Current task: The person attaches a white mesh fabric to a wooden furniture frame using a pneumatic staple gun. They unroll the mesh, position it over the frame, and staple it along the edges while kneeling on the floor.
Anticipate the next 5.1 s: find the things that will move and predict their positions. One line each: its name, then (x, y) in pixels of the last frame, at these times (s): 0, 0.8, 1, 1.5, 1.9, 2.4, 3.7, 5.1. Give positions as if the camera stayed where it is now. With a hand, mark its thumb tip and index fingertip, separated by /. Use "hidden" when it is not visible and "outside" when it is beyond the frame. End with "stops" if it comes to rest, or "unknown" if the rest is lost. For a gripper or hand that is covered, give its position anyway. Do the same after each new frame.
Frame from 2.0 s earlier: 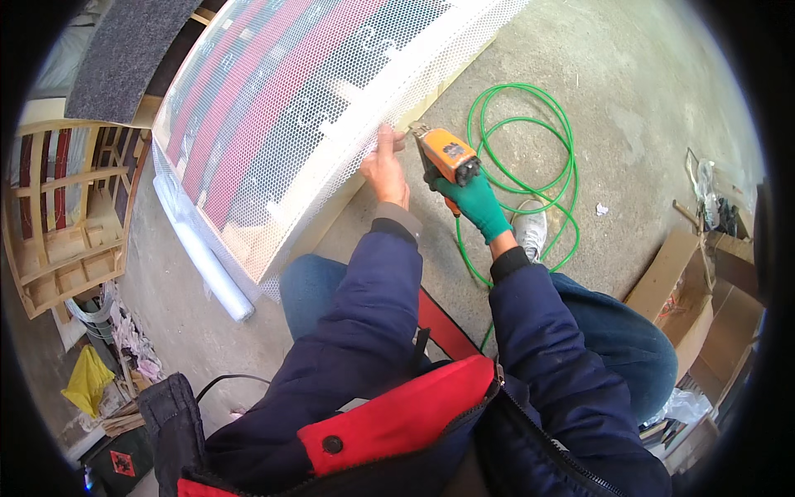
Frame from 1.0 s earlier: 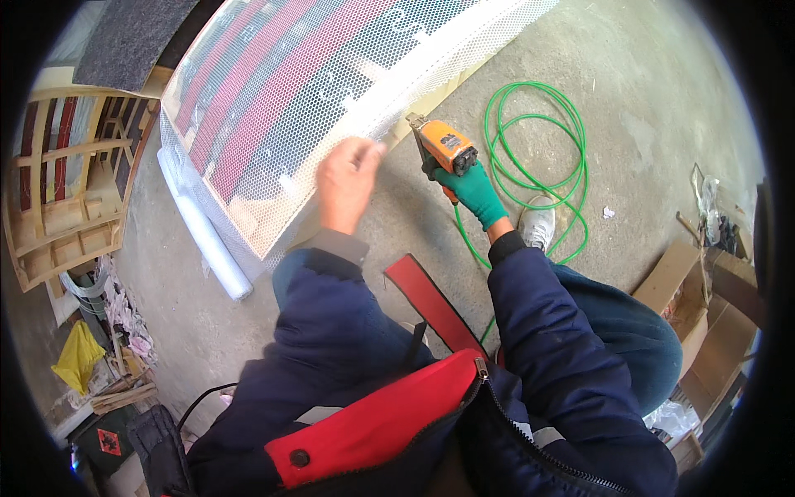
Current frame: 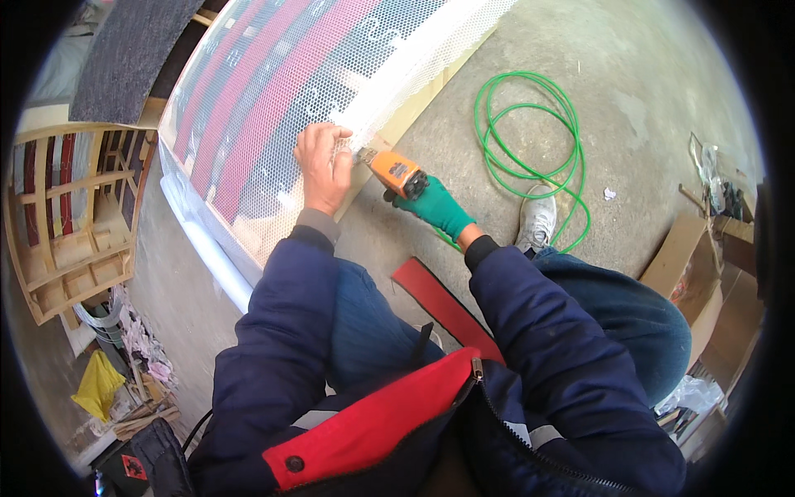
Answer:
orange pneumatic staple gun: (396, 173) (503, 116) (508, 110) (488, 89) (477, 85) (481, 109) (483, 106) (477, 78)
green air hose: (529, 139) (555, 133) (559, 123) (550, 112) (545, 114) (540, 119) (545, 118) (553, 109)
white mesh fabric: (286, 112) (314, 77) (325, 60) (319, 68) (312, 72) (313, 60) (320, 47) (322, 40)
left hand: (347, 152)/(346, 135) (455, 99)/(445, 95) (439, 68)/(447, 76) (437, 68)/(440, 73) (435, 74)/(430, 75) (413, 69)/(416, 46) (451, 15)/outside outside
right hand: (398, 201)/(392, 190) (488, 140)/(483, 133) (495, 135)/(490, 125) (481, 115)/(476, 99) (470, 107)/(466, 94) (473, 131)/(467, 117) (475, 131)/(471, 119) (473, 103)/(468, 89)

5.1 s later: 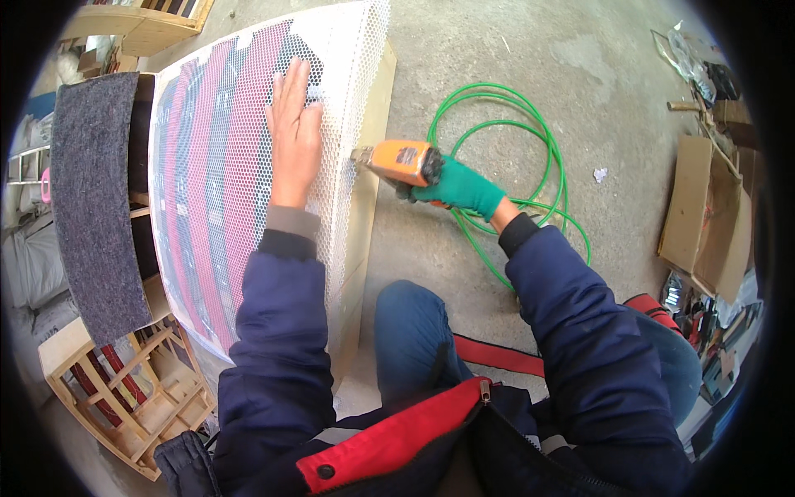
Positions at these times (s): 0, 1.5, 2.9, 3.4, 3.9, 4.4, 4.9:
orange pneumatic staple gun: (402, 163) (422, 44) (462, 67) (392, 237) (370, 335) (374, 363) (323, 380)
green air hose: (499, 147) (488, 155) (487, 201) (510, 270) (483, 298) (477, 316) (456, 357)
white mesh fabric: (248, 174) (238, 153) (275, 204) stops
left hand: (318, 105)/(309, 62) (367, 43)/outside (338, 264)/(304, 232) (344, 291)/(358, 265) (407, 392)/(402, 370) (427, 427)/(405, 405) (334, 433)/(347, 410)
right hand: (411, 200)/(401, 178) (422, 75)/(411, 66) (455, 99)/(445, 91) (415, 225)/(364, 244) (378, 291)/(350, 300) (381, 306)/(347, 316) (335, 337)/(315, 343)

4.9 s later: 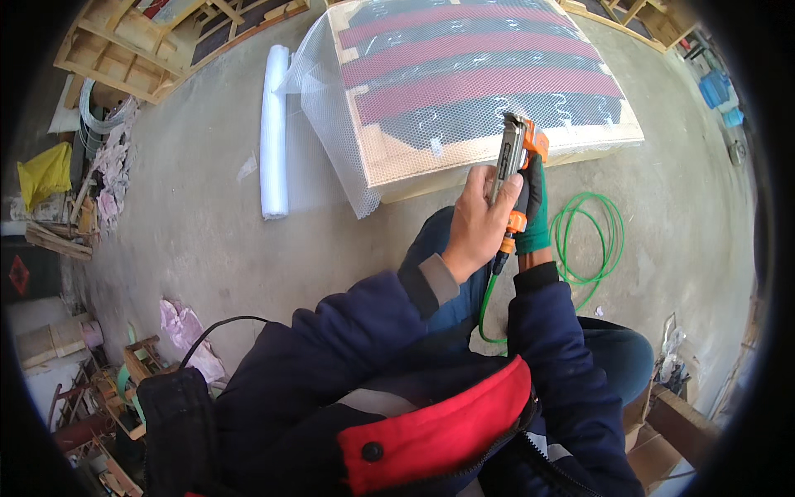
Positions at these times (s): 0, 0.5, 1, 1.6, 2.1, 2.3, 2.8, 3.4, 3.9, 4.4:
orange pneumatic staple gun: (517, 159) (504, 104) (561, 84) (684, 262) (636, 213) outside (240, 139) (235, 199) (261, 221) (287, 199)
green air hose: (586, 242) (596, 236) (587, 194) (593, 221) (566, 271) (562, 186) (427, 43) (345, 237) (314, 250) (370, 194)
white mesh fabric: (435, 99) (435, 99) (435, 99) (435, 99) (435, 99) (435, 99) (435, 99) (435, 99) (389, 147) (378, 139)
left hand: (518, 178)/(506, 187) (471, 126)/(473, 137) (394, 197)/(388, 140) (249, 217)/(275, 195) unknown
right hand: (537, 162)/(512, 147) (522, 103)/(507, 106) (585, 71)/(563, 66) (670, 276)/(667, 276) (620, 263)/(621, 262) outside (196, 156)/(236, 158) (212, 204)/(235, 211) (240, 221)/(263, 228) (262, 200)/(275, 206)

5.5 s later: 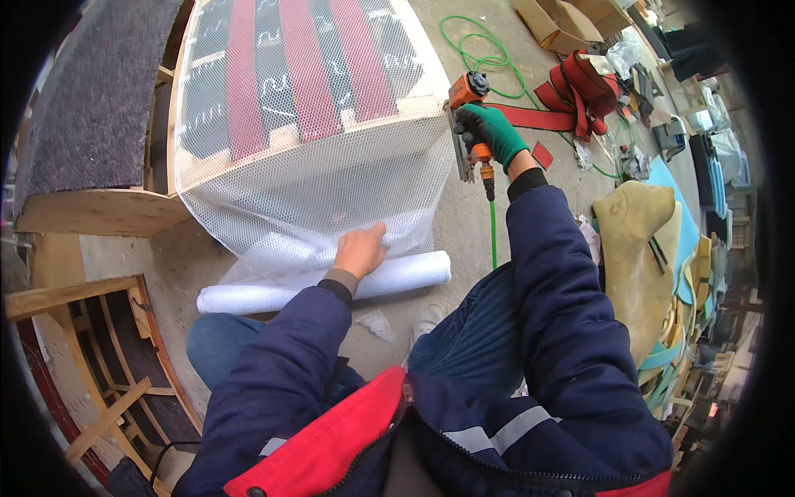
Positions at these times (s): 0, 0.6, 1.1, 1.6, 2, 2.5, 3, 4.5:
orange pneumatic staple gun: (467, 106) (417, 108) (412, 82) (411, 85) (381, 105) (345, 115) (300, 122) (260, 138)
green air hose: (482, 52) (471, 57) (466, 55) (474, 56) (465, 54) (451, 58) (436, 60) (417, 67)
white mesh fabric: (323, 186) (312, 194) (314, 194) (307, 202) (310, 201) (313, 200) (303, 204) (286, 205)
left hand: (387, 246)/(377, 235) (390, 246)/(381, 234) (356, 244)/(357, 229) (335, 256)/(327, 251) (347, 278)/(342, 257) (340, 270)/(344, 258) (343, 270)/(344, 256) (275, 242)/(275, 243)
right hand: (462, 108)/(458, 115) (410, 119)/(408, 129) (405, 88)/(401, 95) (406, 90)/(400, 98) (378, 118)/(373, 124) (344, 131)/(346, 138) (300, 141)/(303, 148) (257, 155)/(263, 163)

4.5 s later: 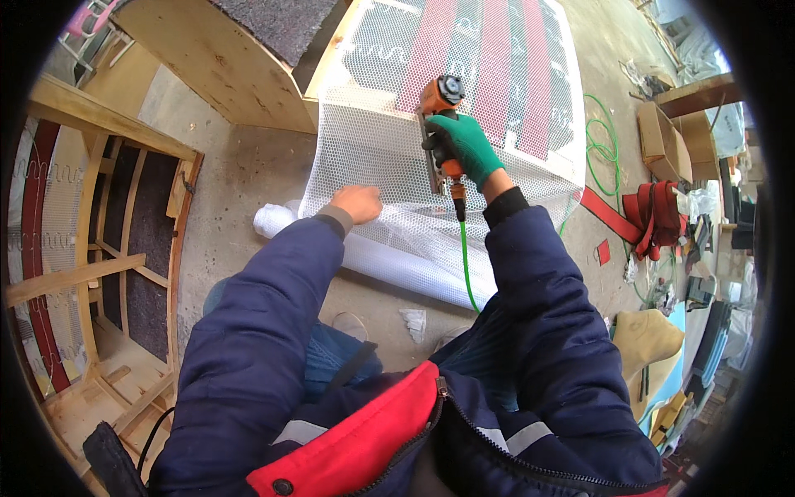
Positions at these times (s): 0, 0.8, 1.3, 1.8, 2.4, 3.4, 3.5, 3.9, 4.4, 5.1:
orange pneumatic staple gun: (442, 107) (362, 83) (389, 77) (575, 233) (636, 306) (748, 153) (716, 142) (618, 175) (616, 185) (616, 185)
green air hose: (601, 147) (595, 141) (604, 144) (638, 154) (663, 145) (708, 98) (685, 102) (598, 132) stops
white mesh fabric: (397, 174) (380, 183) (395, 174) (443, 194) (453, 185) stops
large knife with wooden handle: hidden hidden hidden hidden (680, 200) (680, 200) (680, 200) (680, 200) (680, 200) (728, 216)
left hand: (375, 201)/(370, 202) (377, 203)/(372, 202) (371, 198)/(367, 200) (358, 265)/(359, 249) (378, 427)/(364, 423) (655, 212)/(647, 221) (651, 218)/(643, 230) (626, 377)/(619, 383) (639, 358)/(630, 371) (601, 393)/(594, 402)
right hand: (432, 120)/(428, 129) (353, 99)/(354, 109) (388, 106)/(388, 112) (591, 260)/(587, 242) (648, 307)/(642, 307) (745, 155)/(742, 153) (715, 145)/(713, 144) (622, 177)/(623, 180) (663, 209)/(659, 213) (724, 213)/(717, 212)

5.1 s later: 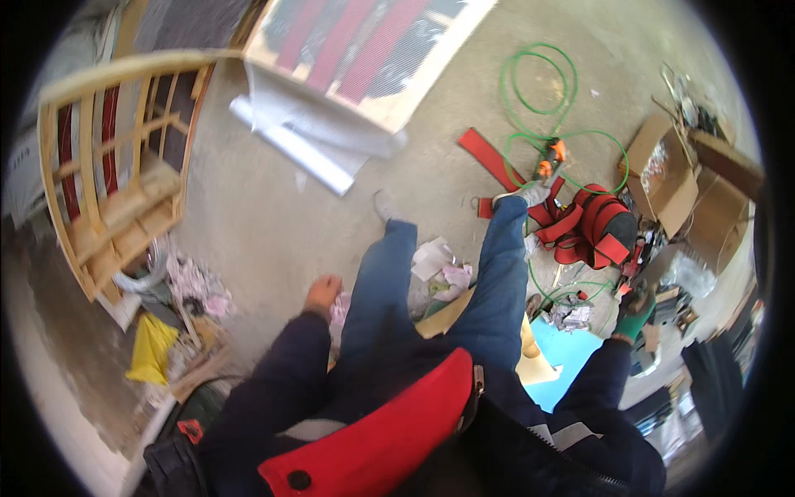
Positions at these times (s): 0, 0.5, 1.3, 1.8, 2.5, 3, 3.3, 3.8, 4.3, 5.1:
white mesh fabric: (317, 118) (317, 118) (313, 111) (312, 109) (313, 108) (308, 128) (298, 128) (302, 130) (294, 151) (285, 153)
large knife with wooden handle: (638, 296) (495, 100) (236, 62) (218, 64) (233, 63) (262, 73) (260, 69) (274, 84) (332, 110) (368, 126)
left hand: (338, 280)/(339, 286) (278, 172)/(283, 171) (260, 63)/(265, 63) (257, 64)/(263, 66) (253, 78)/(258, 82) (239, 127)/(242, 132) (240, 136)/(243, 137) (246, 152)/(248, 153) (230, 184)/(224, 185) (212, 196)/(209, 192)
right hand: (649, 293)/(645, 282) (518, 162)/(519, 164) (278, 75)/(287, 70) (253, 67)/(262, 62) (260, 58)/(273, 59) (309, 84)/(321, 88) (304, 75)/(317, 77) (306, 81)/(319, 83) (380, 123)/(394, 127) (398, 147)/(408, 149)

